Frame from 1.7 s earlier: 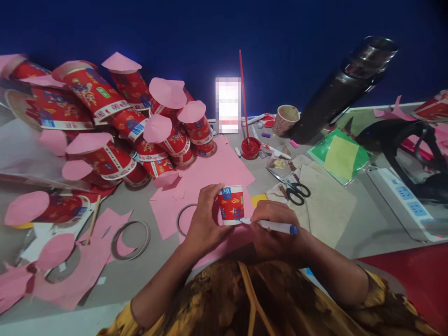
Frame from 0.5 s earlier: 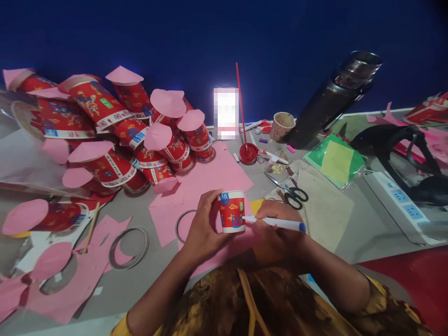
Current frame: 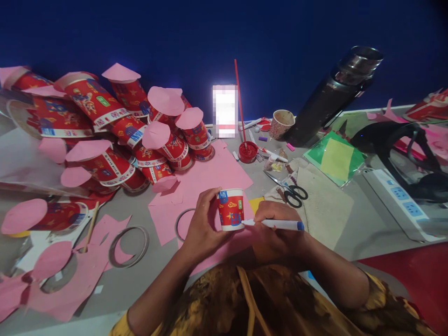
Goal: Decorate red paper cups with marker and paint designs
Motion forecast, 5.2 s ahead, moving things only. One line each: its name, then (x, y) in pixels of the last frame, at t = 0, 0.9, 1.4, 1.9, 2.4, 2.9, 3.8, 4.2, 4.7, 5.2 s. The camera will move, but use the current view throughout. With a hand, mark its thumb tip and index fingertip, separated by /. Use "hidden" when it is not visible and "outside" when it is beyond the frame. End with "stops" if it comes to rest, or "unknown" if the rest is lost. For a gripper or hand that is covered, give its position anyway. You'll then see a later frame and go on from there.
white marker with blue end: (275, 224) (276, 220) (276, 223) (270, 227) (270, 226) (268, 229) (272, 223) (276, 220) (279, 221) (282, 204)
left hand: (239, 224)/(222, 190) (240, 226)/(224, 191) (239, 225)/(226, 192) (240, 227)/(230, 194) (242, 227)/(230, 194) (239, 226)/(230, 194) (235, 226)/(225, 192) (237, 224)/(222, 191) stops
right hand: (257, 223)/(258, 231) (259, 217)/(257, 226) (257, 221)/(256, 228) (252, 224)/(253, 231) (252, 226)/(253, 233) (251, 229)/(253, 236) (252, 221)/(252, 226) (259, 218)/(258, 223) (260, 218)/(259, 225) (265, 200)/(262, 201)

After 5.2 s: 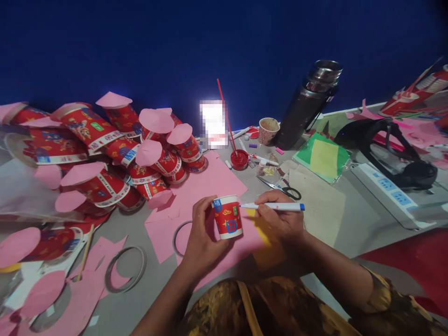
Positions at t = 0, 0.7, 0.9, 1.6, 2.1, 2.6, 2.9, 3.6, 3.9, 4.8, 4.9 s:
red patterned paper cup: (227, 217) (215, 187) (214, 191) (215, 190) (221, 194) (229, 204) (227, 192) (216, 189) (212, 192) (207, 187) (207, 188)
white marker with blue end: (274, 206) (252, 196) (254, 197) (254, 196) (250, 195) (255, 193) (258, 190) (252, 200) (248, 214) (244, 192) (245, 194)
left hand: (232, 229)/(216, 199) (215, 199)/(201, 176) (215, 199)/(200, 177) (219, 197)/(199, 175) (225, 207)/(209, 178) (221, 218)/(221, 183) (220, 210)/(209, 177) (215, 197)/(200, 179) (218, 199)/(193, 179) (215, 195)/(190, 176) (216, 195)/(189, 176)
right hand: (258, 204)/(255, 205) (240, 198)/(234, 191) (242, 197)/(234, 193) (237, 203)/(231, 192) (234, 208)/(232, 184) (245, 190)/(238, 185) (247, 188)/(243, 189) (243, 200)/(237, 198) (238, 213)/(229, 211) (250, 202)/(232, 190) (249, 202)/(234, 192)

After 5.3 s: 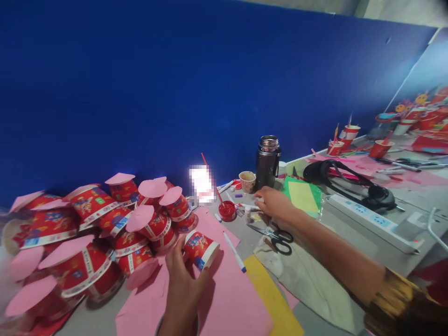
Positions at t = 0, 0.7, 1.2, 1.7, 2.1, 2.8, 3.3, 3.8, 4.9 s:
red patterned paper cup: (201, 251) (200, 250) (201, 251) (202, 251) (201, 251) (203, 251) (204, 251) (208, 256) (206, 260)
white marker with red-painted tip: (251, 207) (250, 182) (236, 192) (236, 196) (236, 197) (239, 199) (248, 182) (250, 239) (244, 259)
left hand: (211, 251)/(185, 236) (210, 253)/(184, 237) (210, 250)/(185, 236) (211, 253)/(187, 237) (210, 252)/(186, 236) (213, 253)/(188, 237) (215, 259)/(192, 237) (221, 272)/(201, 234) (221, 276)/(202, 237)
right hand: (257, 201)/(255, 199) (245, 181)/(243, 183) (232, 191)/(236, 197) (232, 196)/(235, 202) (233, 197)/(235, 202) (235, 202)/(236, 203) (240, 182)/(246, 188) (237, 246)/(239, 248) (234, 263)/(232, 269)

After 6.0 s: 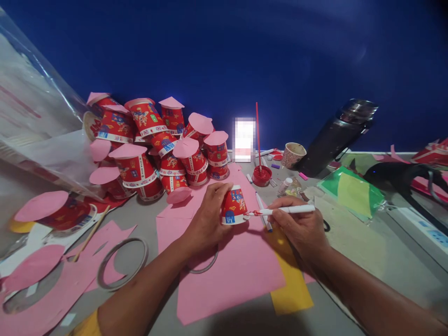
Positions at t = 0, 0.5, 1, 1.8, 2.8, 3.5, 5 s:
white marker with red-painted tip: (281, 210) (290, 155) (283, 155) (297, 183) (285, 229) (284, 236) (283, 236)
left hand: (239, 220)/(235, 185) (230, 213)/(232, 184) (235, 217)/(230, 183) (238, 216)/(229, 180) (246, 228)/(234, 186) (246, 230)/(239, 191) (249, 231)/(240, 191)
right hand: (271, 209)/(271, 210) (275, 154)/(279, 163) (272, 157)/(273, 163) (294, 178)/(292, 186) (269, 230)/(267, 232) (267, 235)/(263, 236) (266, 234)/(262, 238)

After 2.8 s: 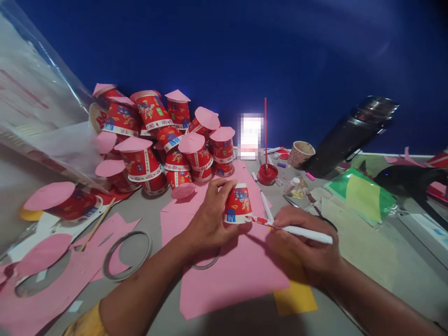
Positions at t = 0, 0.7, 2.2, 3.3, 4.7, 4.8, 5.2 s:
white marker with red-painted tip: (292, 230) (291, 237) (289, 237) (291, 237) (291, 237) (290, 236) (302, 224)
left hand: (250, 226)/(239, 183) (250, 228)/(244, 188) stops
right hand: (275, 230)/(273, 232) (273, 235)/(269, 236) (271, 234)/(268, 238) (271, 233)/(268, 236) (271, 234)/(267, 238) (272, 232)/(269, 237) (283, 222)/(282, 223)

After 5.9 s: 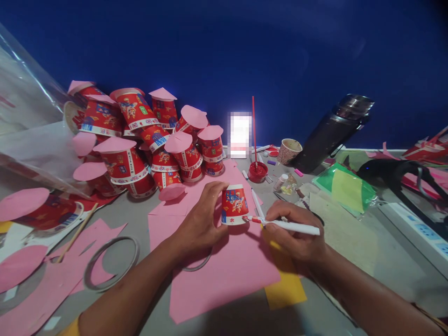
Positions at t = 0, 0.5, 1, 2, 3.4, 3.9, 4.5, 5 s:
white marker with red-painted tip: (283, 225) (284, 225) (283, 226) (281, 226) (284, 214) (288, 209) (284, 227) (282, 225)
left hand: (240, 223)/(233, 188) (243, 223)/(234, 189) (244, 223)/(234, 188) (240, 223)/(234, 188) (238, 235)/(232, 190) (240, 225)/(229, 186) (244, 228)/(234, 189) (242, 229)/(233, 190)
right hand: (268, 223)/(266, 225) (268, 223)/(267, 226) (267, 223)/(267, 226) (266, 224)/(266, 228) (268, 213)/(267, 211) (273, 209)/(270, 211) (270, 228)/(266, 230) (268, 226)/(264, 229)

